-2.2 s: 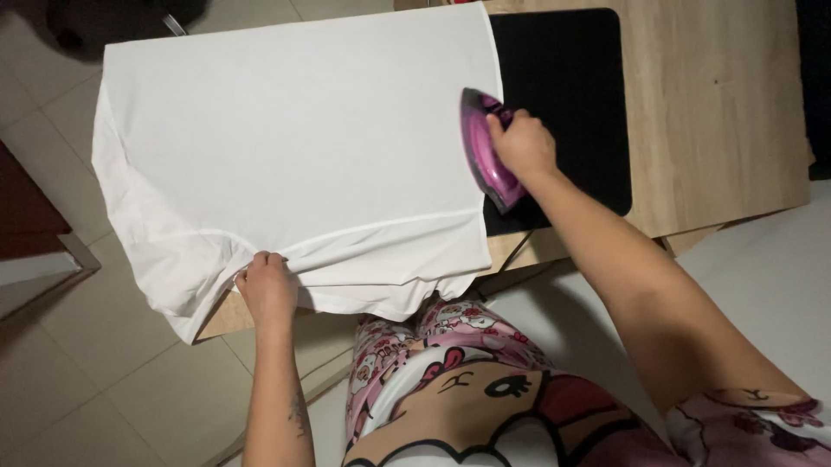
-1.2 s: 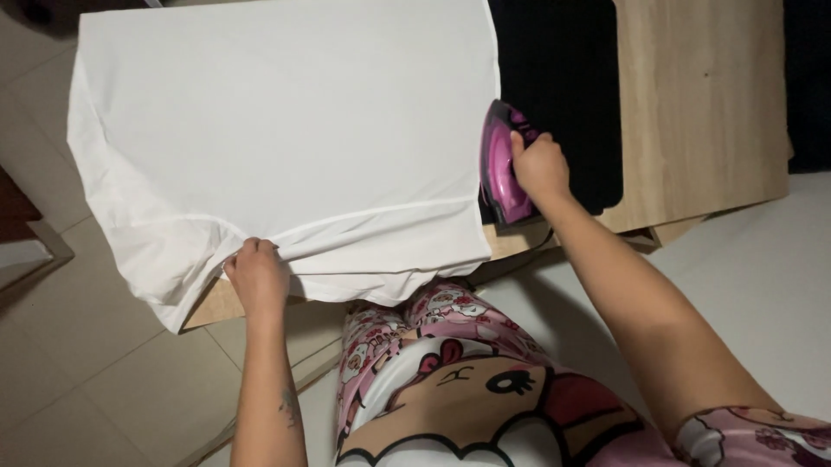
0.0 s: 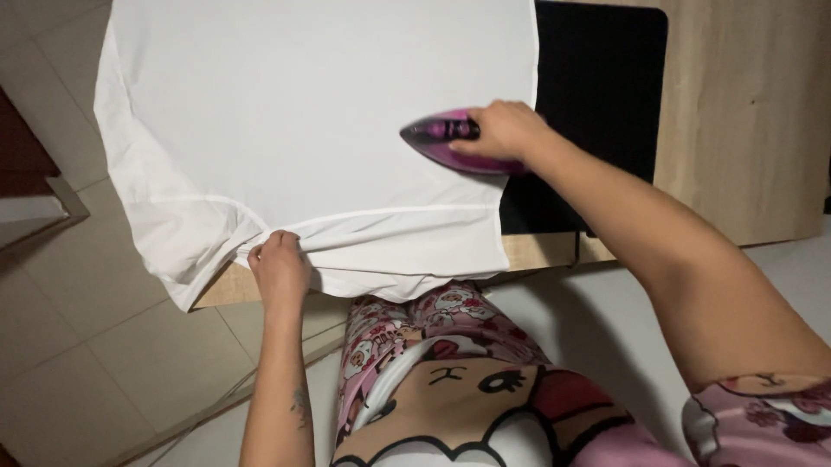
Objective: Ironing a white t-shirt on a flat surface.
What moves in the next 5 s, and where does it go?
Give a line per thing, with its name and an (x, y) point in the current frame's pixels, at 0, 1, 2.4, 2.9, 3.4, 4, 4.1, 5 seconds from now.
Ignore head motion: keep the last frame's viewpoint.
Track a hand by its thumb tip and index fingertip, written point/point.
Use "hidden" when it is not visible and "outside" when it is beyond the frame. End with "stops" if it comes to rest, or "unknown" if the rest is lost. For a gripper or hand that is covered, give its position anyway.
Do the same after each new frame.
purple steam iron: (465, 140) (501, 167) (435, 171) (487, 168) (444, 165) (400, 131) (424, 124) (495, 144)
right hand: (450, 153)/(469, 128) (499, 192)/(514, 164) (422, 194)/(439, 168) (483, 189)/(507, 163) (432, 188)/(455, 160) (380, 144)/(398, 114) (404, 132)/(427, 104) (483, 142)/(515, 124)

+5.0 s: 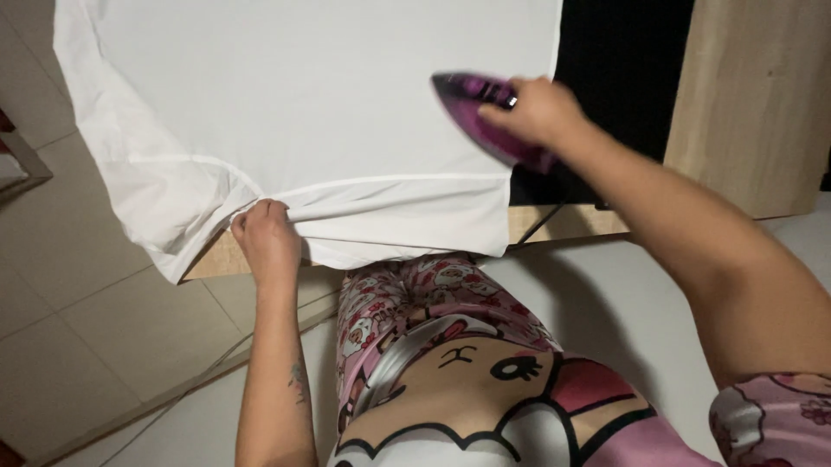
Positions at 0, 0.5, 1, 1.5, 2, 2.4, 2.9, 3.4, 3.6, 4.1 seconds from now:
purple steam iron: (493, 118) (479, 145) (454, 144) (373, 154) (460, 148) (485, 150) (426, 126) (422, 133) (446, 145) (414, 136)
left hand: (277, 220)/(285, 212) (275, 219)/(285, 209) (276, 219)/(286, 205) (277, 216)/(285, 203) (275, 217)/(284, 205) (272, 219)/(281, 203) (262, 208)/(237, 192) (267, 208)/(245, 191) (267, 207)/(250, 190) (262, 210)/(252, 190)
right hand: (482, 115)/(514, 98) (471, 178)/(486, 147) (446, 178)/(464, 144) (360, 182)/(384, 156) (453, 174)/(480, 145) (479, 174)/(506, 147) (414, 148)/(440, 120) (415, 157)/(443, 130) (446, 174)/(472, 142) (411, 160)/(437, 125)

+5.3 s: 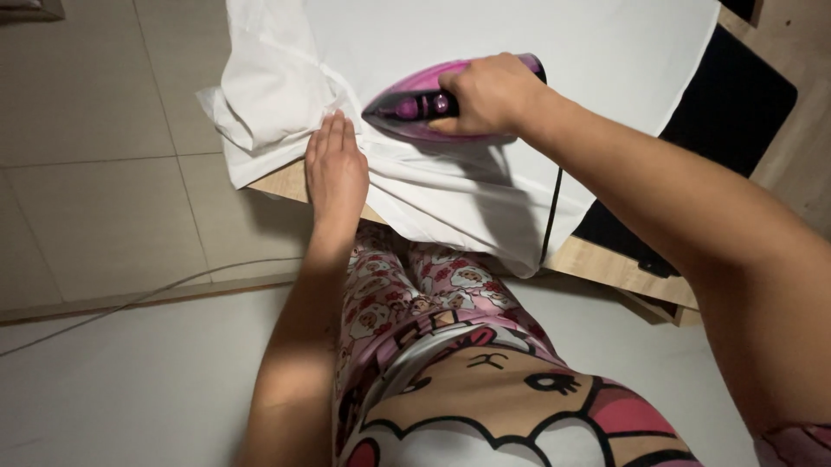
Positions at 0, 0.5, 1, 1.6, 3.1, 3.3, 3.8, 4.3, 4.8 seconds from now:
purple steam iron: (449, 101) (427, 62) (511, 129) (583, 164) (595, 149) (602, 162) (551, 140) (473, 110) (461, 36)
right hand: (434, 129)/(462, 102) (414, 83)/(439, 50) (497, 154)/(529, 134) (579, 170)/(609, 154) (589, 183)/(610, 157) (592, 193)/(611, 162) (539, 164)/(577, 144) (453, 146)/(483, 110) (444, 41)/(485, 10)

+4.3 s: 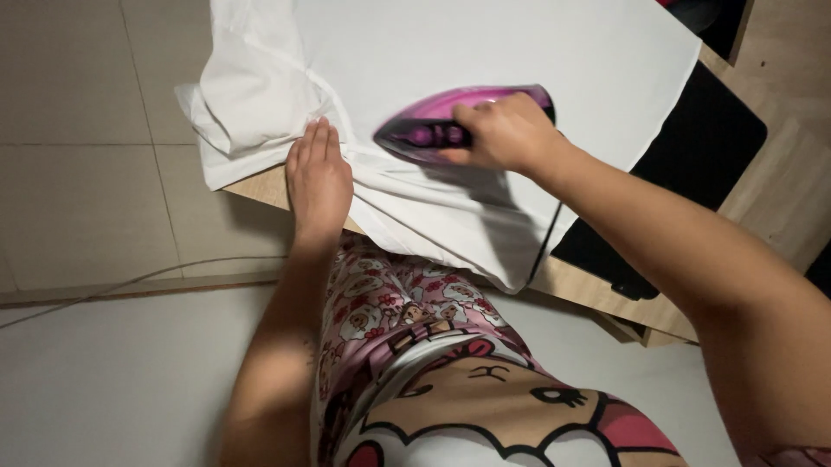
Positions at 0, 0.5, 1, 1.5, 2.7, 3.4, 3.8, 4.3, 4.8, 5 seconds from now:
purple steam iron: (462, 126) (454, 53) (524, 153) (563, 183) (597, 108) (609, 109) (620, 107) (595, 122) (496, 126) (453, 118)
left hand: (332, 154)/(330, 129) (335, 154)/(333, 129) (332, 154)/(330, 129) (318, 160)/(329, 125) (475, 157)/(479, 141) (454, 131)/(451, 134) (456, 131)/(460, 132) (254, 141)/(248, 141) (321, 136)/(303, 108) (318, 140)/(302, 106)
right hand: (440, 159)/(471, 126) (438, 55)/(479, 30) (517, 167)/(552, 146) (553, 209)/(584, 191) (605, 76)/(621, 97) (610, 82)/(634, 103) (618, 78)/(639, 101) (591, 105)/(611, 112) (462, 133)/(481, 123) (409, 123)/(437, 124)

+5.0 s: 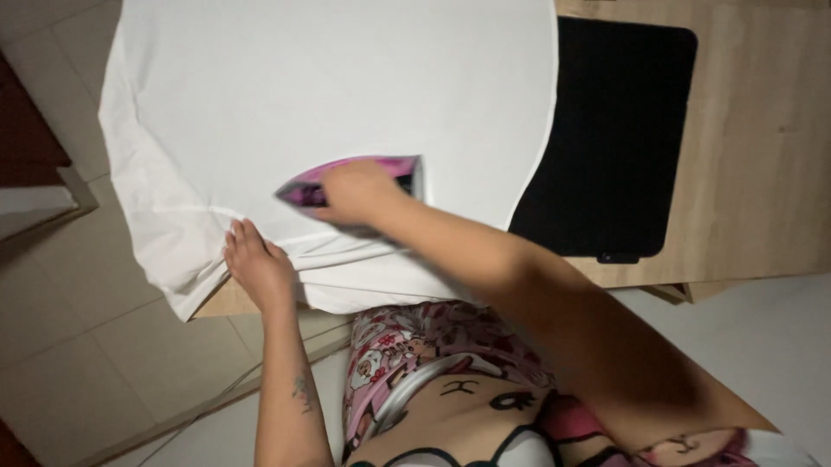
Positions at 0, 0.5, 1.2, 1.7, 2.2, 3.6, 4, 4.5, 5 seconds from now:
purple steam iron: (351, 189) (421, 192) (526, 111) (515, 53) (389, 167) (191, 199) (171, 185) (288, 205) (539, 107)
left hand: (268, 243)/(246, 222) (266, 241)/(239, 223) (267, 243)/(239, 225) (271, 243)/(245, 224) (267, 243)/(241, 225) (254, 246)/(239, 228) (174, 230)/(125, 231) (198, 251)/(166, 242) (276, 221)/(282, 212)
right hand: (308, 213)/(342, 199) (389, 206)/(416, 198) (524, 98)/(556, 88) (527, 21)/(561, 15) (415, 154)/(446, 128) (259, 188)/(293, 159) (221, 165)/(261, 145) (340, 180)/(376, 160) (578, 108)/(601, 96)

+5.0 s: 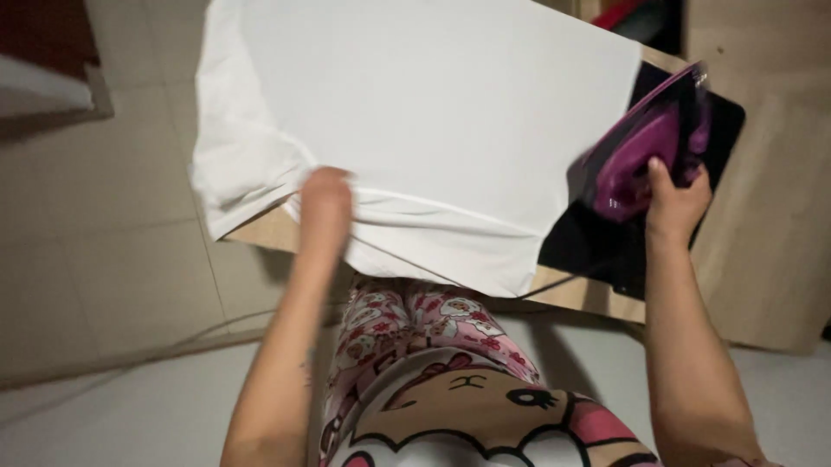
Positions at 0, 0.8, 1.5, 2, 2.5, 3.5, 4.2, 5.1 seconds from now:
purple steam iron: (643, 149) (718, 181) (682, 206) stops
white t-shirt: (409, 136) (415, 124) (429, 152) (432, 160) (441, 156) (451, 148) (440, 148) (443, 146)
left hand: (337, 186)/(344, 180) (457, 227)/(462, 222) (495, 294)/(504, 290) (218, 161)/(208, 152) (306, 162)/(311, 156) (327, 177)/(335, 174) (264, 192)/(262, 201) (277, 200)/(276, 199)
right hand: (647, 162)/(669, 157) (680, 198)/(713, 197) (564, 224)/(571, 220) (568, 239)/(604, 224) (324, 202)/(323, 154) (365, 207)/(371, 180) (394, 191)/(384, 178) (475, 249)/(470, 245)

